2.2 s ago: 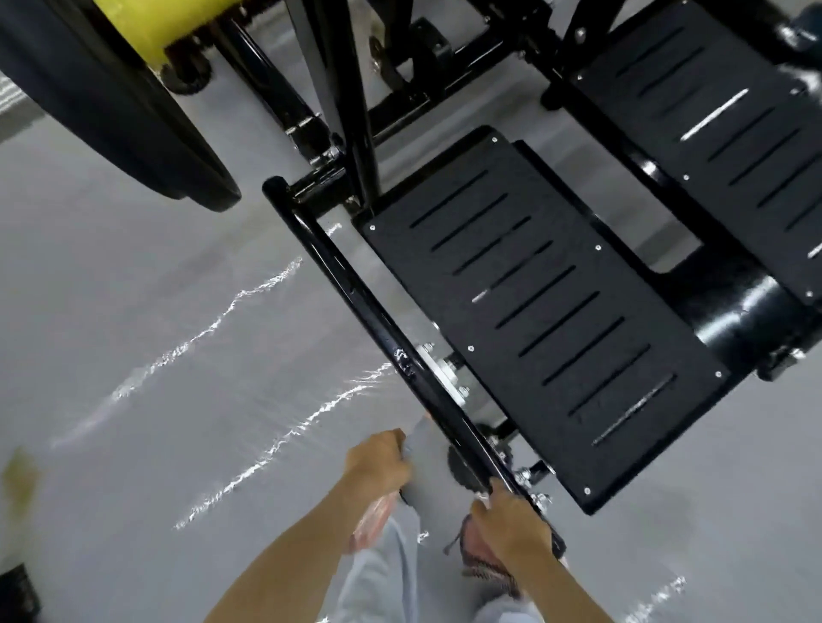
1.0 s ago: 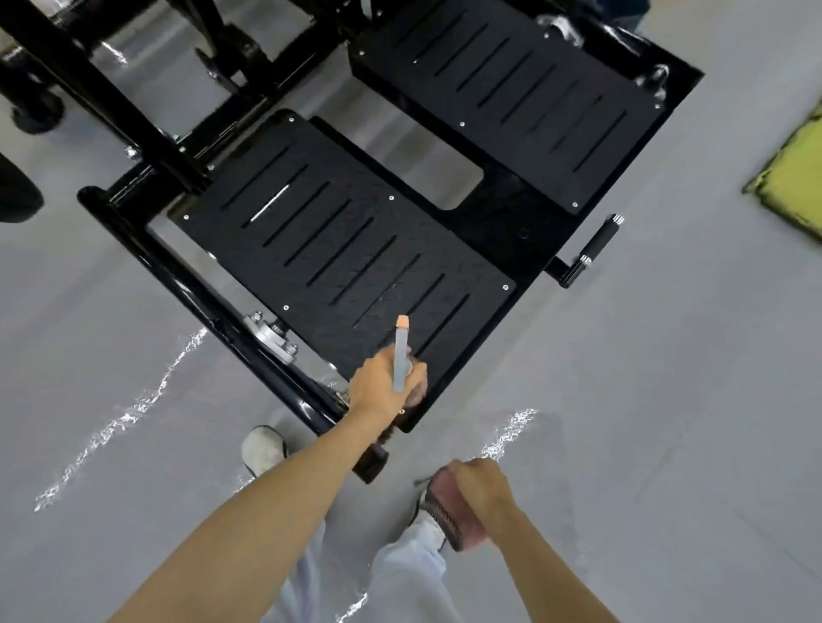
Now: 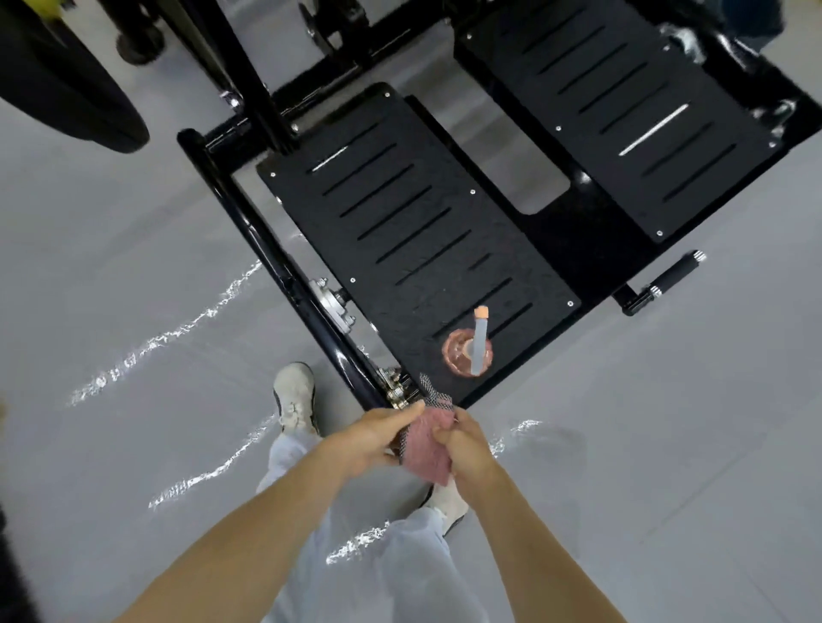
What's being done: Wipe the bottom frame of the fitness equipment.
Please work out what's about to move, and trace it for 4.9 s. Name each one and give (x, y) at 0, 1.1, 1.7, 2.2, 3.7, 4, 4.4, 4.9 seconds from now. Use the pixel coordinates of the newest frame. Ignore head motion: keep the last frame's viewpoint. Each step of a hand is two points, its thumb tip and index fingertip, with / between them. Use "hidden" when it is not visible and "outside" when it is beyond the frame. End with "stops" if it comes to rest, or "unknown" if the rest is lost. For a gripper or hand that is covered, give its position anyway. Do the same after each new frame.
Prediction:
pink cleaning cloth: (426, 439) (199, 120) (238, 124) (250, 133) hidden hidden (220, 122) (230, 180)
left hand: (428, 405)/(427, 425) (186, 136)/(189, 115) (230, 132)/(242, 132) (265, 154)/(274, 152) (229, 103)/(237, 106) (214, 131)/(227, 135) (197, 134)/(211, 124) (248, 200)/(262, 201)
right hand: (432, 433)/(428, 415) (252, 237)/(270, 223) (256, 239)/(269, 220) (257, 238)/(273, 221) (265, 247)/(275, 226) (266, 247)/(276, 223) (258, 239)/(275, 218) (261, 243)/(272, 225)

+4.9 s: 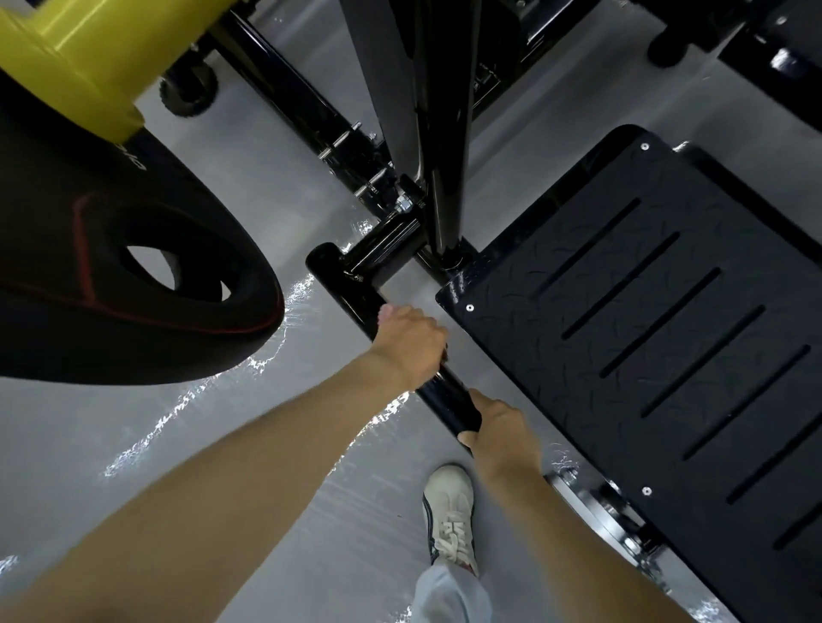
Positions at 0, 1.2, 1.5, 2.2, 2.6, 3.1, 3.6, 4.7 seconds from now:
pink cleaning cloth: (388, 315) (552, 463) (485, 396) (422, 336) (295, 262) (358, 332) (462, 452) (495, 439)
left hand: (424, 347)/(437, 338) (565, 520)/(570, 499) (448, 415)/(477, 387) (379, 368)/(403, 319) (310, 269)/(304, 264) (334, 299)/(358, 304) (471, 447)/(500, 451) (492, 494)/(503, 428)
right hand: (466, 426)/(467, 385) outside/(591, 542) (593, 601)/(580, 519) (505, 478)/(507, 440) (508, 473)/(503, 425) (500, 493)/(504, 444) (496, 495)/(505, 441) outside

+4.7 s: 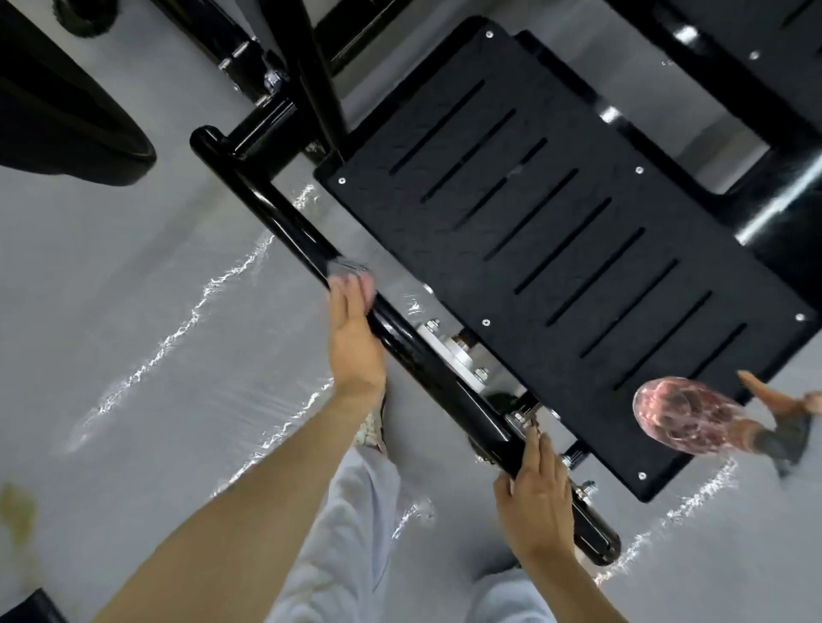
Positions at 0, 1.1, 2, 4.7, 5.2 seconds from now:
pink cleaning cloth: (353, 279) (509, 412) (454, 383) hidden hidden
left hand: (352, 325)/(361, 271) (522, 443)/(529, 442) (427, 431)/(449, 374) unknown
right hand: (504, 468)/(540, 424) (610, 560)/(591, 517) (639, 559)/(606, 548) (665, 592)/(643, 569) (650, 588)/(620, 560)

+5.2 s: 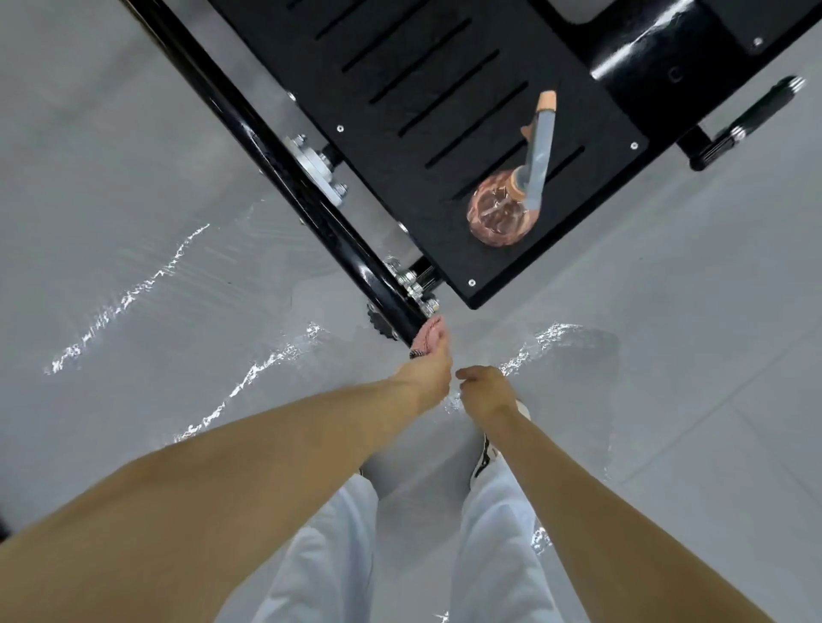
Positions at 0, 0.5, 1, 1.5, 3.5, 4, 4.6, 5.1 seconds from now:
pink transparent spray bottle: (510, 202) (510, 202) (510, 202) (510, 202) outside outside (756, 224) (770, 211)
pink cleaning cloth: hidden (420, 321) (277, 233) (491, 323) outside outside (733, 255) (775, 224)
right hand: (470, 388)/(456, 374) (440, 367)/(432, 333) (424, 370)/(428, 343) (494, 323)/(481, 314) outside outside/(809, 215) (727, 204)/(718, 235) (766, 196)/(747, 215)

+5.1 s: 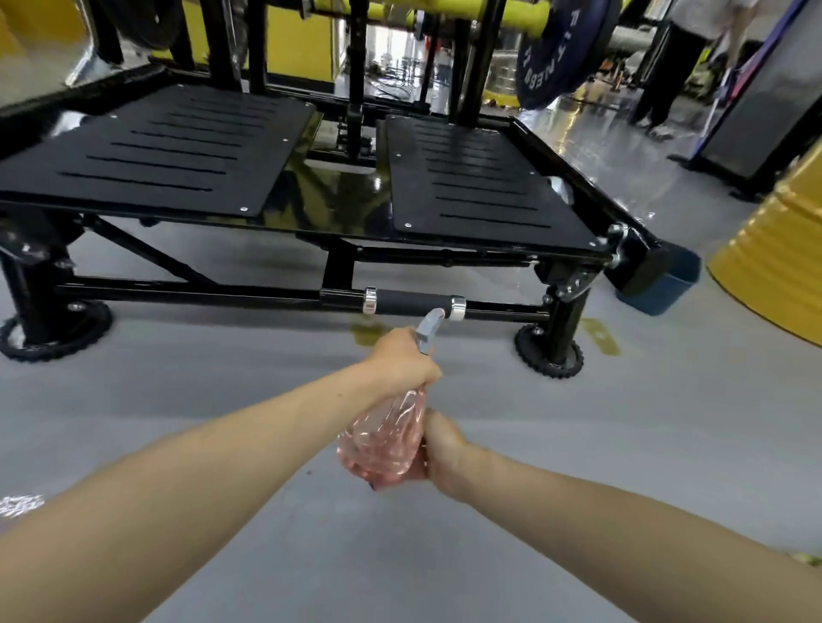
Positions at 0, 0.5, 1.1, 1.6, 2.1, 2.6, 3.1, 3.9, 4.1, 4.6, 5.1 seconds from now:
pink transparent spray bottle: (388, 421) (406, 415) (323, 418) (284, 370) (246, 405) (250, 401) stops
pink cleaning cloth: (411, 470) (438, 451) (368, 460) (360, 455) (367, 441) (350, 433) (352, 421) (465, 279) (454, 288) (380, 271) (460, 292)
left hand: (422, 379)/(427, 365) (434, 368)/(433, 356) (362, 374)/(363, 355) (311, 329)/(308, 318) (265, 373)/(261, 372) (265, 369)/(250, 373) (335, 373)/(355, 408) (462, 292)/(473, 269) (437, 304)/(447, 294) (373, 294)/(382, 279) (461, 319)/(467, 300)
right hand: (402, 408)/(379, 425) (432, 385)/(402, 406) (380, 395)/(357, 429) (375, 394)/(344, 425) (360, 422)/(354, 415) (355, 432)/(347, 421) (354, 410)/(342, 401) (466, 318)/(473, 296) (465, 317)/(462, 300) (471, 321)/(457, 311) (468, 309)/(454, 304)

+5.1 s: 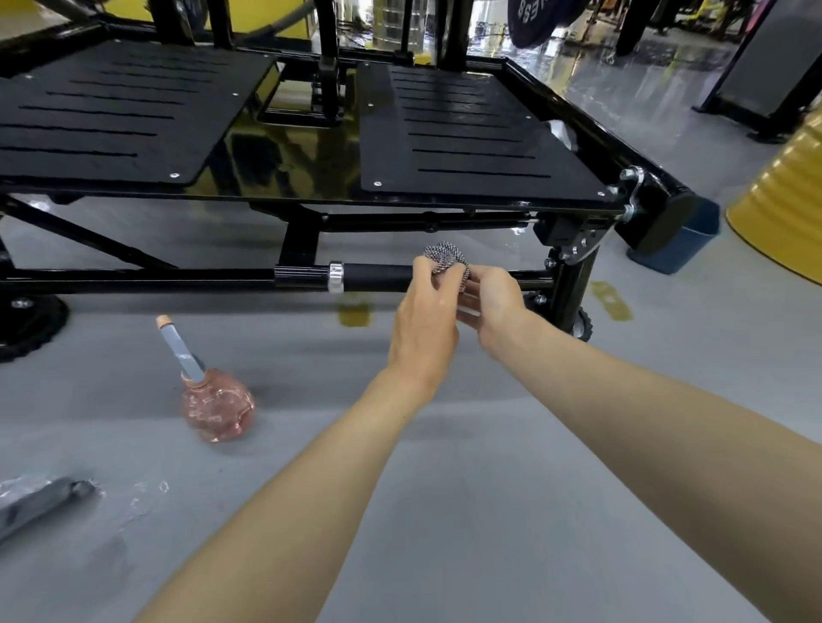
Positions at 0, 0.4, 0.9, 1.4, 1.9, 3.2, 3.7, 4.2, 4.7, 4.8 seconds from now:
pink cleaning cloth: (444, 259) (415, 276) (362, 315) (433, 316) (368, 309) (478, 270) (462, 286) (446, 301) (423, 267) (389, 265)
left hand: (446, 293)/(453, 269) (377, 299)/(399, 287) (349, 309)/(333, 300) (426, 313)/(427, 296) (355, 317)/(369, 300) (454, 257)/(459, 268) unknown
right hand: (456, 280)/(439, 275) (462, 274)/(448, 273) (452, 277)/(452, 278) (453, 278)/(442, 279) (447, 276)/(445, 281) (488, 260)/(463, 277) unknown

